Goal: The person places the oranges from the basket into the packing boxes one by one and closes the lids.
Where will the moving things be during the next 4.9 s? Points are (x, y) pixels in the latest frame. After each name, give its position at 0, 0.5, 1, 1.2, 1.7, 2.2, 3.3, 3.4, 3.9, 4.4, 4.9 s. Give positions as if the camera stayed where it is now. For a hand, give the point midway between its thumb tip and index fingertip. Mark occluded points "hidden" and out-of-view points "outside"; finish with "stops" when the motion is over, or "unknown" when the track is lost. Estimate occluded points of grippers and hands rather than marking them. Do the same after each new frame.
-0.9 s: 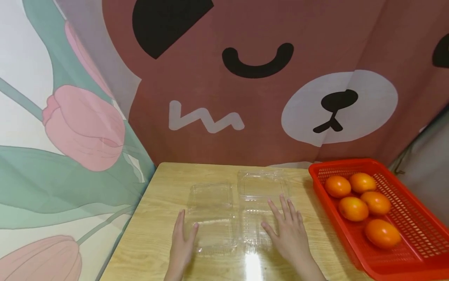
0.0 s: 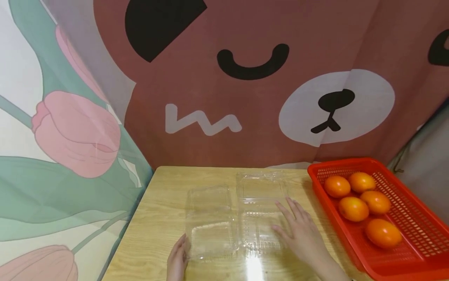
right hand: (277, 215) (285, 211) (298, 208) (306, 208) (330, 200) (345, 198) (347, 205) (346, 206) (347, 205) (351, 205) (354, 201)

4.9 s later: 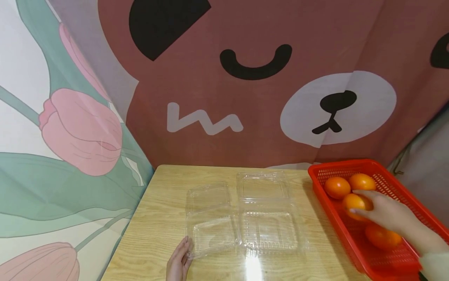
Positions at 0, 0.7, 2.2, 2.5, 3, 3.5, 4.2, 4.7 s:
orange: (356, 206) (331, 200) (253, 210) (242, 214) (220, 222) (208, 225) (199, 231) (199, 233)
right hand: (355, 202) (328, 198) (249, 212) (239, 216) (218, 224) (205, 226) (196, 234) (196, 236)

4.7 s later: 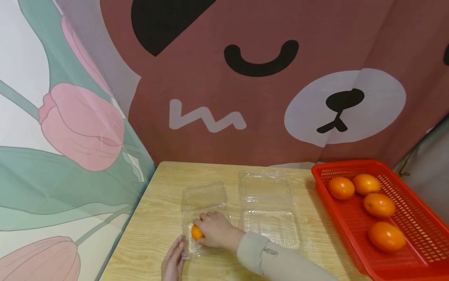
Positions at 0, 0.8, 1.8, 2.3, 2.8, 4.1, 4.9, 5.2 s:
right hand: (197, 233) (202, 229) (239, 221) (265, 212) (289, 208) (350, 205) (373, 212) (379, 219)

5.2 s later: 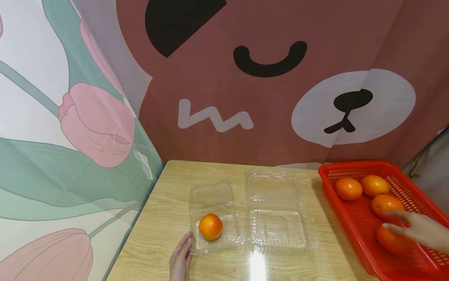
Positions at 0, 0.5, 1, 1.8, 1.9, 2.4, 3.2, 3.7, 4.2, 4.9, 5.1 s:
orange: (396, 239) (396, 239) (395, 236) (398, 237) (397, 236) (390, 230) (369, 217) (350, 211) (320, 211) (280, 214) (267, 217)
right hand: (388, 220) (388, 230) (394, 237) (397, 237) (398, 236) (392, 230) (372, 216) (351, 213) (320, 212) (281, 216) (268, 219)

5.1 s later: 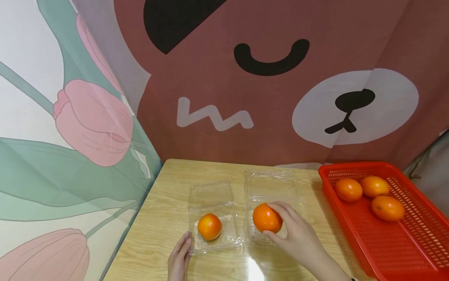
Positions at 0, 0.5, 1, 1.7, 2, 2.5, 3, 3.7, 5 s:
orange: (267, 219) (243, 223) (231, 226) (226, 229) stops
right hand: (268, 220) (243, 225) (230, 228) (224, 230) (223, 232) (222, 234) (222, 234) (222, 222) (231, 194)

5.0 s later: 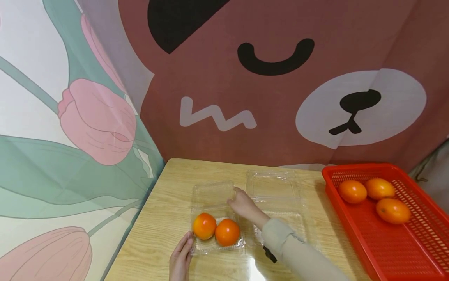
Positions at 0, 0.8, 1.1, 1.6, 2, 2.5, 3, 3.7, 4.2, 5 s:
clear plastic clamshell box: (215, 216) (216, 215) (215, 212) (215, 216) (215, 225) (214, 229) (215, 230) (215, 230) (212, 231) (210, 232)
left hand: (193, 234) (193, 234) (193, 234) (193, 235) (193, 236) (187, 241) (188, 243) (193, 248) (191, 249) (189, 250)
right hand: (233, 194) (235, 191) (237, 190) (236, 192) (239, 215) (242, 237) (241, 245) (244, 250) (239, 267) (230, 251)

